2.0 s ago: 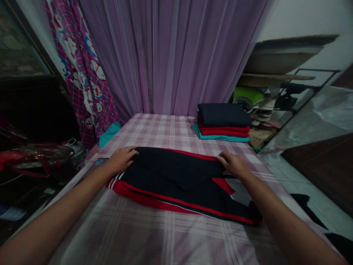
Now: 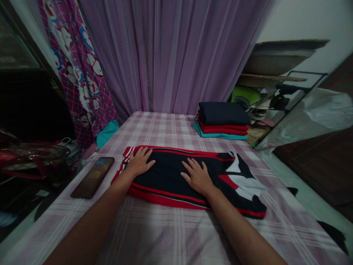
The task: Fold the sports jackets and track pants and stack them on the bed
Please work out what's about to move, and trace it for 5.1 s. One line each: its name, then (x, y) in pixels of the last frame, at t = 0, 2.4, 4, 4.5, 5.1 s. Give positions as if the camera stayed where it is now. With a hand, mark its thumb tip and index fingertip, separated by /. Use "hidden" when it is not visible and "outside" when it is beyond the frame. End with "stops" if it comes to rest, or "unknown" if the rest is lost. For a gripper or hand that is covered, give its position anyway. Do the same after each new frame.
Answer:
red and navy sports jacket: (182, 179) (190, 180) (178, 166) (175, 170) (174, 167)
left hand: (154, 160)/(152, 150) (149, 142)/(145, 142) (149, 167)/(142, 175) (155, 159)/(153, 165) (155, 156)/(152, 156)
right hand: (181, 173)/(181, 162) (183, 183)/(179, 169) (179, 124)/(177, 113) (200, 167)/(201, 179) (196, 162)/(196, 164)

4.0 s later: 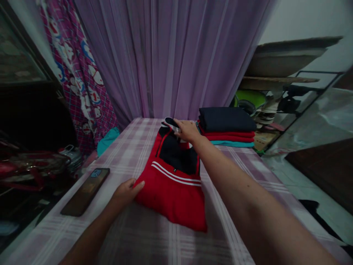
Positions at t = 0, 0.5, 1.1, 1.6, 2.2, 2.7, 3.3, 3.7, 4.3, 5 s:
red and navy sports jacket: (174, 180) (171, 184) (169, 184) (171, 176) (170, 175) (170, 175) (175, 200) (172, 170) stops
left hand: (144, 181)/(137, 189) (150, 172)/(148, 178) (148, 170)/(146, 169) (147, 162)/(146, 164) (155, 199)/(160, 177) (136, 196)/(150, 178) (136, 191)/(142, 182) (153, 153)/(146, 147) (159, 155)/(156, 143) (159, 158)/(158, 152)
right hand: (177, 133)/(174, 122) (199, 181)/(201, 195) (193, 179)/(194, 179) (196, 169)/(197, 170) (189, 202)/(186, 178) (197, 205)/(186, 186) (218, 207)/(203, 203) (189, 152)/(191, 145) (179, 158)/(180, 149) (180, 166)/(184, 157)

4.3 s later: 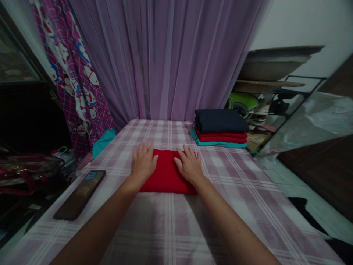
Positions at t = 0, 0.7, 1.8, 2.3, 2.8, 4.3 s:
red and navy sports jacket: (167, 172) (167, 172) (168, 176) (175, 172) (225, 159) (225, 162)
navy jacket with turquoise panels: (221, 121) (221, 121) (221, 121) (221, 121) (221, 121) (150, 158)
left hand: (156, 157)/(153, 145) (156, 159)/(156, 154) unknown
right hand: (176, 160)/(177, 150) (177, 168)/(180, 159) (190, 164)/(193, 169) (193, 164)/(196, 157) (239, 153)/(246, 147) (153, 155)/(160, 161)

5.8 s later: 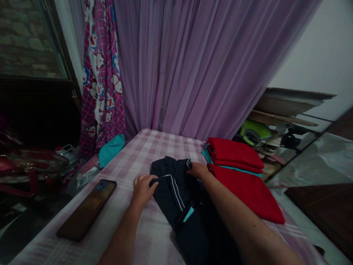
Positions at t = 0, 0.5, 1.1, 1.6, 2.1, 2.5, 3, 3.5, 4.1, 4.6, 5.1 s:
red and navy sports jacket: (250, 192) (250, 192) (250, 192) (250, 192) (250, 192) (250, 192) (242, 189) (239, 188) (249, 133) (233, 145) (238, 146)
navy jacket with turquoise panels: (190, 210) (172, 122) (176, 184) (181, 181) (150, 198) (145, 183) stops
left hand: (156, 183)/(158, 179) (119, 124)/(120, 121) (156, 212)/(157, 207) (169, 210)/(168, 211) (136, 188)/(135, 184) (230, 216)/(232, 203) (217, 183)/(210, 185) (224, 184)/(219, 181) (235, 133)/(228, 132) (223, 156)/(215, 152) (157, 176)/(153, 172)
right hand: (188, 173)/(189, 168) (225, 100)/(223, 99) (226, 171)/(220, 167) (187, 242)/(182, 207) (266, 213)/(261, 213) (276, 207)/(275, 209) (264, 202)/(267, 211) (267, 198)/(266, 196) (278, 141)/(281, 141) (261, 157)/(263, 156) (221, 187)/(218, 176)

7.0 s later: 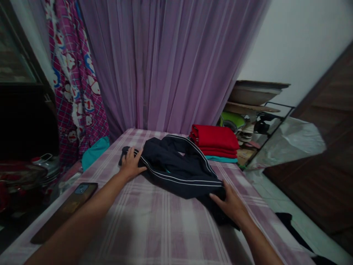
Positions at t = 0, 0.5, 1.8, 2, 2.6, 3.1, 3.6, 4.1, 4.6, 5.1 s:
navy jacket with turquoise panels: (179, 169) (184, 164) (165, 183) (165, 180) (164, 188) (156, 189) (157, 178) (157, 178) (156, 176) (158, 181)
left hand: (145, 167)/(142, 149) (133, 143)/(135, 137) (141, 186)/(140, 176) (140, 186)/(141, 176) (141, 188)/(141, 181) (135, 157)/(137, 153) (130, 158)/(126, 153) (125, 192)/(124, 181) stops
right hand: (212, 191)/(222, 178) (232, 180)/(224, 172) (212, 229)/(203, 222) (219, 195)/(210, 196) (228, 188)/(231, 191) (185, 155)/(185, 153) (188, 158)/(186, 151) (246, 247)/(229, 230) (240, 182)/(230, 181) outside

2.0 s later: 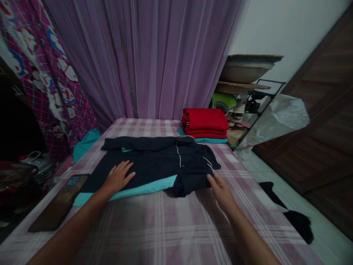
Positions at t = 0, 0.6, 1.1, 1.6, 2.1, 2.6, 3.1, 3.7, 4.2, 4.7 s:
navy jacket with turquoise panels: (156, 165) (157, 172) (149, 174) (148, 163) (148, 163) (145, 162) (147, 166) (151, 167) stops
left hand: (133, 173)/(133, 164) (134, 175)/(133, 169) (125, 146)/(127, 142) (121, 148)/(116, 144) (118, 180)/(117, 171) (119, 180)/(117, 171) (119, 180)/(116, 171) (119, 187)/(117, 175) (131, 178)/(130, 167) (136, 181)/(133, 169)
right hand: (205, 172)/(198, 174) (215, 165)/(217, 168) (175, 140)/(176, 138) (179, 142)/(176, 136) (227, 212)/(215, 200) (223, 158)/(216, 159) (231, 232)/(249, 229) (215, 173)/(212, 162) (179, 161)/(176, 152) (185, 153)/(184, 146)

